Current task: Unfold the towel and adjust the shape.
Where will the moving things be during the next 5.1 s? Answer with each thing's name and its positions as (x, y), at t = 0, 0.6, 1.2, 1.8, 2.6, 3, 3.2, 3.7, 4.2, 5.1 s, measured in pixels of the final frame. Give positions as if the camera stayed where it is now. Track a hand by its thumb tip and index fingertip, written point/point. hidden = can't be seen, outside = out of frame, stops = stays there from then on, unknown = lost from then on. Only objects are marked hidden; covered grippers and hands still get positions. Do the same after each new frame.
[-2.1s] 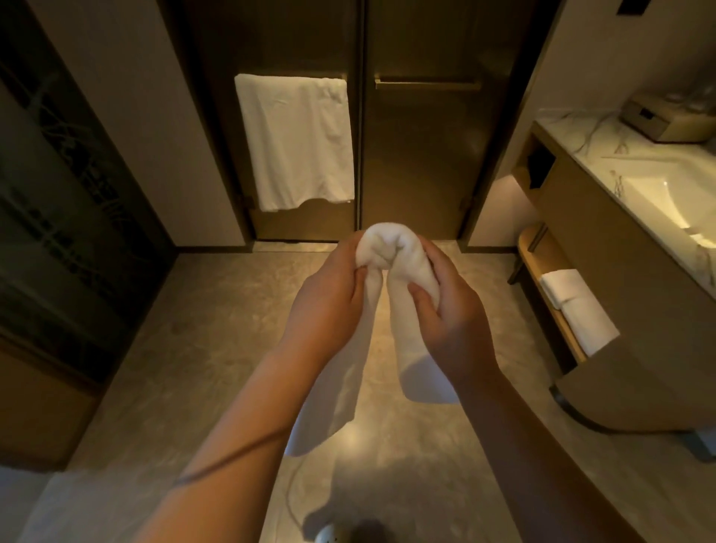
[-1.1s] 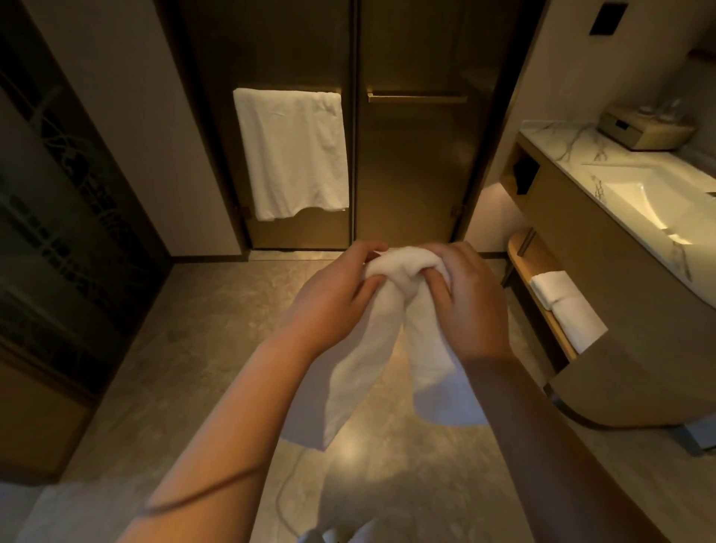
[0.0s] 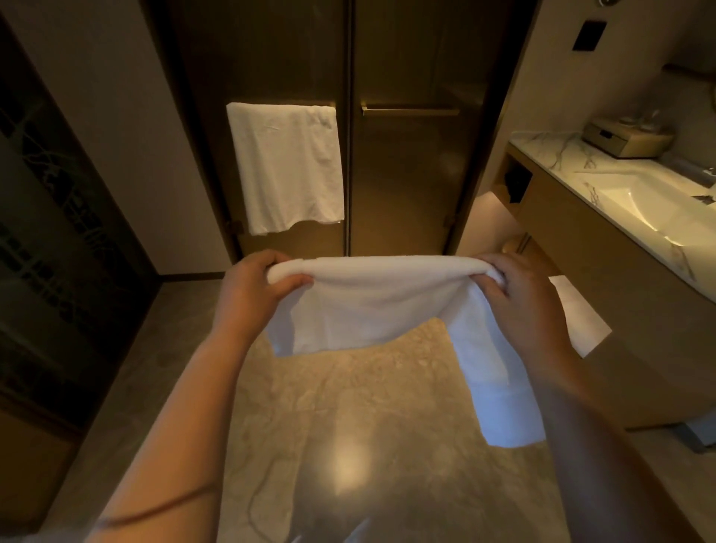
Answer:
white towel: (416, 297) (394, 309) (386, 323) (354, 325) (368, 382) (380, 379) (384, 369) (375, 391) (368, 385) (359, 388)
left hand: (309, 275)/(299, 262) (381, 291)/(380, 256) (363, 272)/(358, 263) (329, 271)/(327, 256) (394, 326)/(381, 319) (386, 298)/(380, 273) (395, 299)/(389, 276) (418, 333)/(393, 307) (395, 306)/(388, 296) (396, 301)/(391, 296)
right hand: (476, 272)/(469, 259) (404, 282)/(400, 272) (390, 317)/(394, 295) (414, 299)/(418, 294) (402, 316)/(392, 281) (436, 329)/(418, 305) (436, 322)/(433, 299) (410, 302)/(404, 287) (393, 328)/(394, 277) (372, 328)/(409, 253)

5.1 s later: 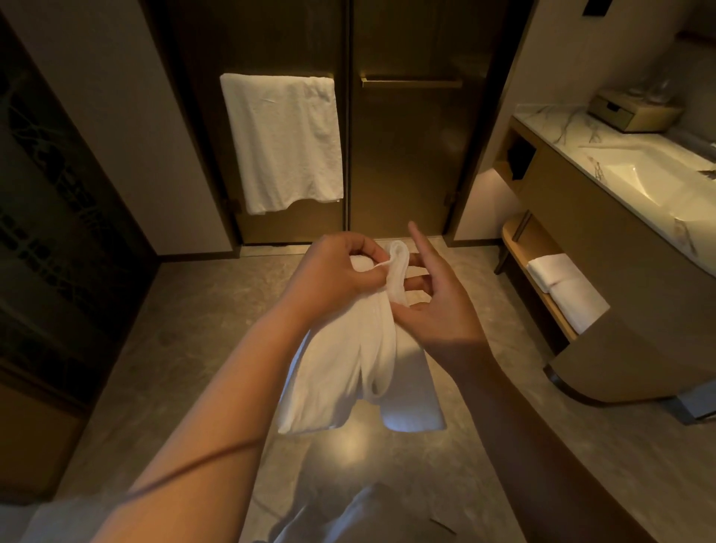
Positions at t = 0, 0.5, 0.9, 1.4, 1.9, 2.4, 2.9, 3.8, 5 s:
white towel: (360, 353) (369, 346) (389, 336) (390, 327) (375, 333) (396, 342) (379, 328) (385, 385) (376, 366)
left hand: (398, 267)/(393, 263) (400, 295)/(386, 269) (356, 298)/(356, 298) (354, 237)/(352, 229) (353, 245)/(351, 221) (389, 262)/(389, 254) (358, 234)/(357, 235) (392, 294)/(391, 286) (385, 280)/(382, 280)
right hand: (374, 295)/(411, 219) (389, 268)/(406, 248) (393, 267)/(408, 251) (416, 263)/(427, 224) (411, 270)/(413, 236) (395, 270)/(406, 244) (417, 300)/(422, 300) (406, 309)/(395, 286) (395, 291)/(394, 273)

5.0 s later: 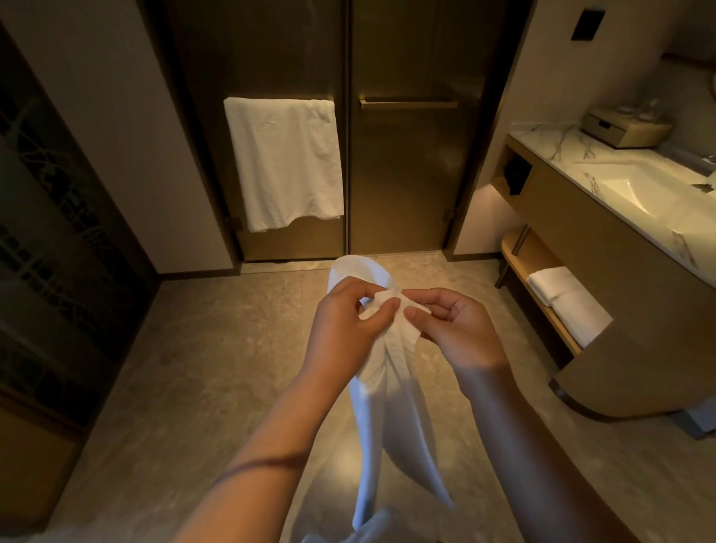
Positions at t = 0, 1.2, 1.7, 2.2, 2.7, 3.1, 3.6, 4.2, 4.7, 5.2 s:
white towel: (387, 386) (394, 378) (384, 372) (391, 368) (454, 342) (516, 293) (525, 270) (479, 236) (445, 206) (468, 197)
left hand: (393, 299)/(390, 298) (341, 297)/(337, 309) (323, 308)/(322, 313) (349, 316)/(353, 325) (423, 295)/(434, 298) (469, 261)/(478, 261) (479, 231)/(481, 230) (443, 206)/(444, 204) (420, 193)/(423, 186) (436, 173)/(435, 172)
right hand: (404, 310)/(403, 291) (476, 296)/(466, 284) (478, 306)/(470, 298) (468, 313)/(470, 309) (503, 307)/(495, 294) (555, 275)/(549, 273) (571, 240)/(565, 240) (510, 206)/(506, 205) (484, 196)/(480, 197) (490, 175)/(488, 176)

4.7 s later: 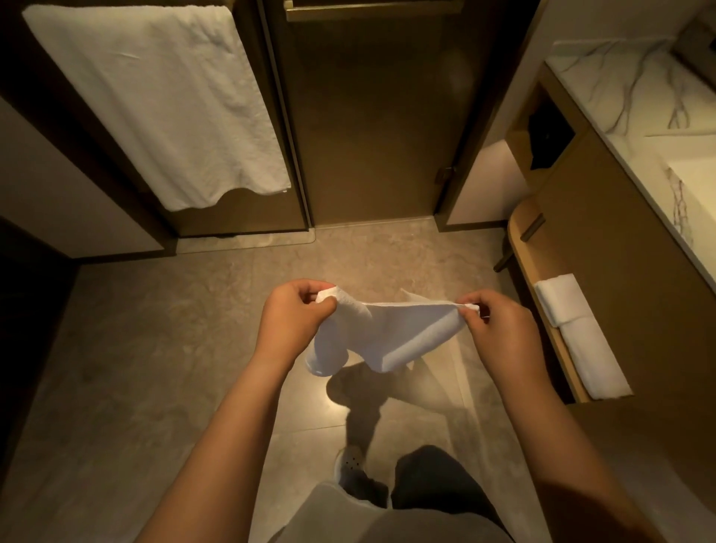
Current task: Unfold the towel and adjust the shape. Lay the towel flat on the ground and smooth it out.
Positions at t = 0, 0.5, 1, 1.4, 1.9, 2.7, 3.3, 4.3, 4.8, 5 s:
white towel: (380, 330) (437, 283) (442, 211) (406, 202) (395, 188) (405, 178) (388, 227) (376, 269) stops
left hand: (332, 299)/(339, 284) (381, 224)/(381, 216) (381, 191)/(385, 185) (350, 164)/(356, 160) (339, 153)/(343, 151) (346, 151)/(348, 149) (356, 200)/(358, 199) (358, 281)/(360, 280) (357, 297)/(354, 297) (357, 279)/(356, 271)
right hand: (464, 305)/(458, 300) (491, 220)/(486, 219) (495, 179)/(491, 176) (461, 163)/(461, 161) (450, 150)/(456, 150) (448, 138)/(445, 141) (418, 194)/(417, 193) (398, 282)/(399, 282) (398, 291)/(399, 291) (393, 275)/(388, 270)

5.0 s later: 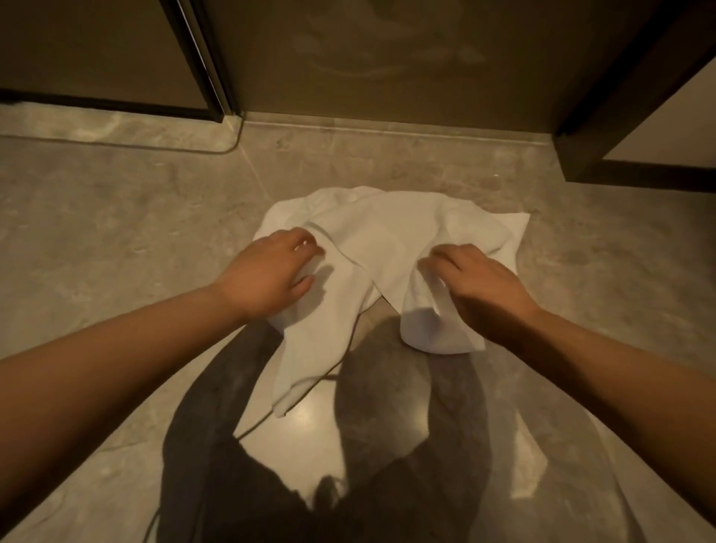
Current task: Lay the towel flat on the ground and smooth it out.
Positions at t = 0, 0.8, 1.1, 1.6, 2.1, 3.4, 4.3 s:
white towel: (378, 260) (397, 265) (407, 288) (422, 319) (441, 326) (412, 355) (401, 361)
left hand: (316, 277)/(319, 249) (344, 243)/(351, 235) (366, 309)/(375, 297) (372, 429)/(399, 402) (440, 329)/(462, 281) (425, 322)/(458, 310) (420, 339)/(415, 293)
right hand: (443, 282)/(426, 262) (495, 263)/(487, 248) (553, 305)/(544, 289) (611, 358)/(596, 344) (568, 315)/(562, 287) (581, 290)/(573, 289) (488, 309)/(504, 278)

